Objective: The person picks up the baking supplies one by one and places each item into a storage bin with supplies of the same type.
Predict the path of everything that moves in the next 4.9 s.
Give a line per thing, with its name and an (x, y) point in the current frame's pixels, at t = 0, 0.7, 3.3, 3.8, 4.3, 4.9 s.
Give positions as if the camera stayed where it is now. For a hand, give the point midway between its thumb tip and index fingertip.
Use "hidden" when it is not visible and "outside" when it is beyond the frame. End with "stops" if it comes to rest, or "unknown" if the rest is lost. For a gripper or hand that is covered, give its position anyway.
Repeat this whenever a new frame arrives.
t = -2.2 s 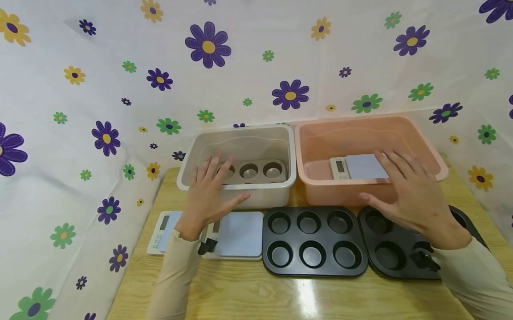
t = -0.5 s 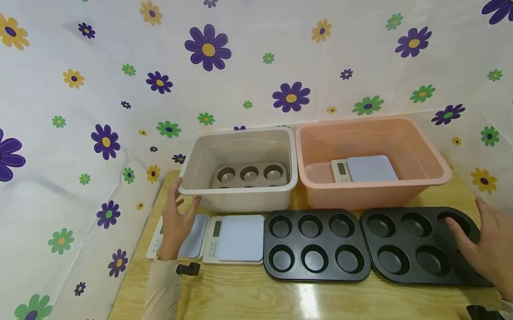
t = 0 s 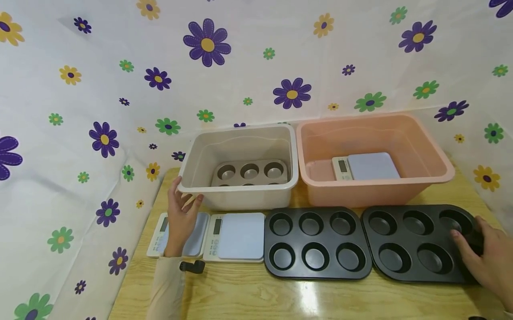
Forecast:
black six-cup muffin tin: (426, 241) (425, 239) hidden (388, 206) (343, 172) (305, 154)
right hand: (465, 218) (478, 231) unknown

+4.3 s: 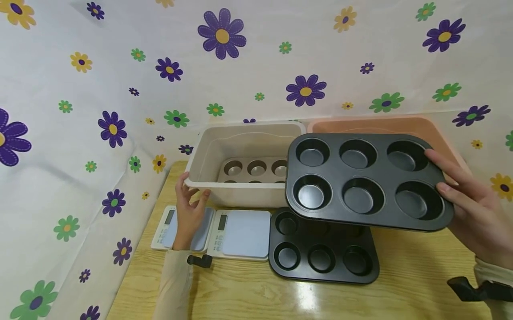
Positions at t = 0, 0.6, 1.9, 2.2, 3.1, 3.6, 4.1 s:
black six-cup muffin tin: (361, 174) (322, 154) (260, 146) (251, 147) (239, 156) (239, 162) (257, 174)
right hand: (431, 171) (388, 148) (304, 130) (291, 130) (268, 136) (264, 142) (277, 137)

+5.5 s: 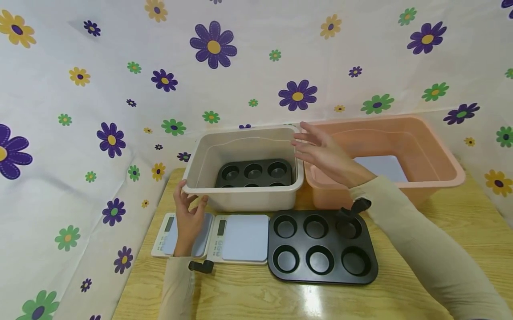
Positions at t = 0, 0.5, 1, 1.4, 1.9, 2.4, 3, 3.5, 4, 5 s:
right hand: (298, 134) (313, 136) (332, 148) (344, 162) (353, 188) (355, 206) (359, 210) (361, 215) (360, 219) (362, 227)

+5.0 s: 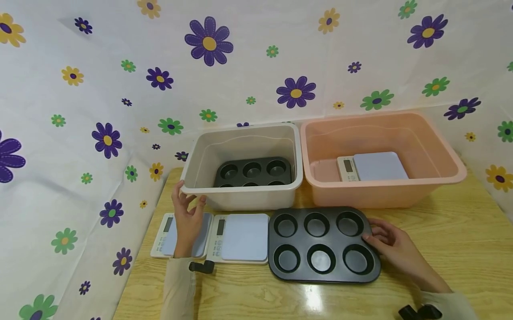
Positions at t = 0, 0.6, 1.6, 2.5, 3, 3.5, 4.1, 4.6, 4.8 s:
black six-cup muffin tin: (320, 244) (321, 244) (328, 243) (297, 206) (281, 174) (268, 156) (253, 152) (244, 153) (241, 155)
right hand: (362, 224) (363, 220) (378, 218) (358, 188) (337, 158) (317, 137) (294, 131) (280, 129) (277, 130)

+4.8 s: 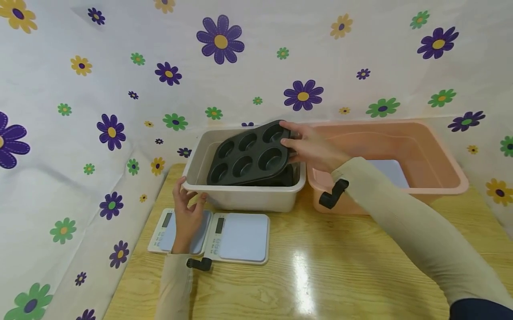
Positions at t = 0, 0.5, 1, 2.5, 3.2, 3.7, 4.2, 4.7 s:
black six-cup muffin tin: (246, 155) (245, 158) (241, 161) (253, 175) stops
left hand: (200, 185) (199, 185) (200, 185) (200, 185) (194, 190) (190, 200) (181, 208) (169, 216)
right hand: (283, 132) (276, 136) (271, 139) (292, 128) (322, 123) (349, 125) (387, 129) (425, 140)

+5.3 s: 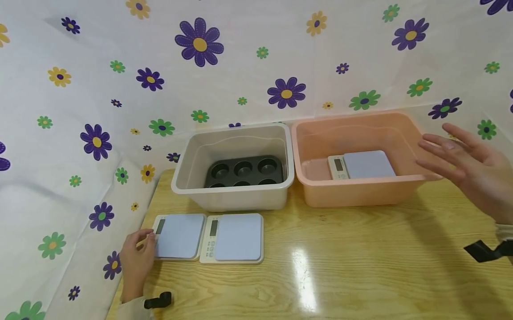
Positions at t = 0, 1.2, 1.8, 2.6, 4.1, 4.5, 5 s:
white digital kitchen scale: (175, 236) (175, 236) (175, 236) (178, 230) (174, 235) (171, 239) (162, 231)
left hand: (157, 230) (154, 237) (155, 237) (156, 236) (161, 239) (155, 240) (138, 236)
right hand: (437, 135) (453, 167) (432, 177) (415, 178) stops

